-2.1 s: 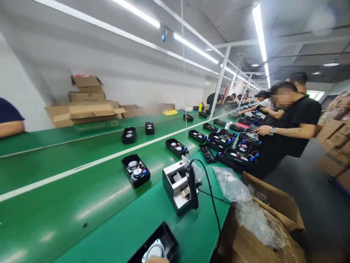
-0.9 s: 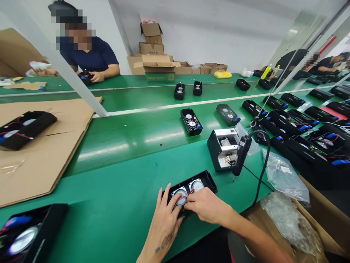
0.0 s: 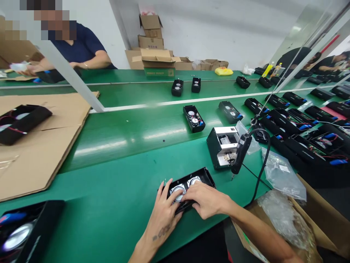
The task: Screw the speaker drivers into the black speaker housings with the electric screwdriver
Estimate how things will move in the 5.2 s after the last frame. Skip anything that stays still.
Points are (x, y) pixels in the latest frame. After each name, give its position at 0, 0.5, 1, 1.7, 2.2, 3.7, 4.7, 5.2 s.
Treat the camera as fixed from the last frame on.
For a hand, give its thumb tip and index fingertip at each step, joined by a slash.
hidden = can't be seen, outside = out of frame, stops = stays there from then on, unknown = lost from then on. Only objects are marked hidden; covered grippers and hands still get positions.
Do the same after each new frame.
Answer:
black electric screwdriver: (241, 153) (241, 153) (241, 153) (241, 153) (241, 153) (258, 141) (206, 185) hidden
left hand: (179, 205)/(183, 202) (178, 207)/(183, 201) (179, 207)/(183, 201) (179, 194)/(169, 192) (181, 195)/(172, 194) (184, 197)/(183, 198) (187, 199)/(190, 190) (184, 198)/(191, 191)
right hand: (194, 206)/(182, 204) (192, 201)/(186, 206) (192, 203)/(185, 207) (181, 195)/(176, 182) (180, 193)/(173, 184) (236, 143)/(242, 143) (181, 195)/(187, 179) unknown

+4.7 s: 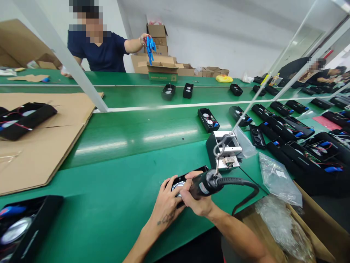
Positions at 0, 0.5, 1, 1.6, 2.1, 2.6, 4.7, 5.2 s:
black speaker housing: (185, 186) (187, 185) (189, 189) (191, 189) (193, 186) (192, 187) (193, 195) hidden
black electric screwdriver: (203, 185) hidden hidden (245, 178) (251, 171) (251, 148) (248, 163) (239, 164)
left hand: (185, 201)/(188, 192) (181, 199)/(188, 193) (180, 204)/(180, 203) (194, 198)/(193, 197) (194, 197)/(194, 196) (194, 198)/(193, 196) (173, 181)/(176, 176) unknown

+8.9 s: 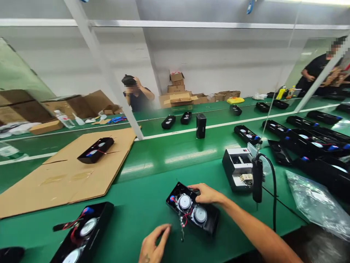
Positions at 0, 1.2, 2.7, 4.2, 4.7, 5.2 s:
black speaker housing: (192, 209) (206, 216) (206, 206) hidden hidden (208, 204)
black electric screwdriver: (257, 180) (257, 180) (257, 180) (256, 178) (276, 182) (258, 160)
left hand: (170, 229)/(170, 224) (189, 228)/(193, 225) (196, 222)/(199, 220) unknown
right hand: (197, 200)/(184, 190) (219, 222)/(219, 221) (205, 226)/(201, 217) (247, 184)/(256, 175) (262, 178)/(264, 179) (244, 165)/(249, 163)

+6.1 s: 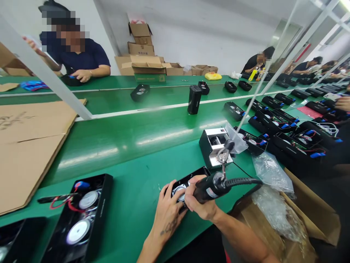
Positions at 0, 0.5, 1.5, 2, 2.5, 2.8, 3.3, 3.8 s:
black speaker housing: (186, 190) (187, 188) (180, 196) stops
black electric screwdriver: (209, 188) (199, 209) (237, 153) (235, 189) (227, 191) (231, 190) (253, 202) (246, 201)
left hand: (186, 204)/(188, 199) (181, 201)/(188, 194) (181, 212)/(177, 206) (190, 205)/(191, 202) (190, 206)/(191, 201) (191, 205)/(191, 201) (194, 212)/(198, 215) (191, 205)/(188, 202)
right hand: (184, 199)/(189, 184) (175, 216)/(179, 208) (224, 156)/(228, 150) (210, 192)/(217, 178) (202, 194)/(206, 181) (207, 192)/(213, 180) (228, 206)/(234, 192) (218, 199)/(224, 188)

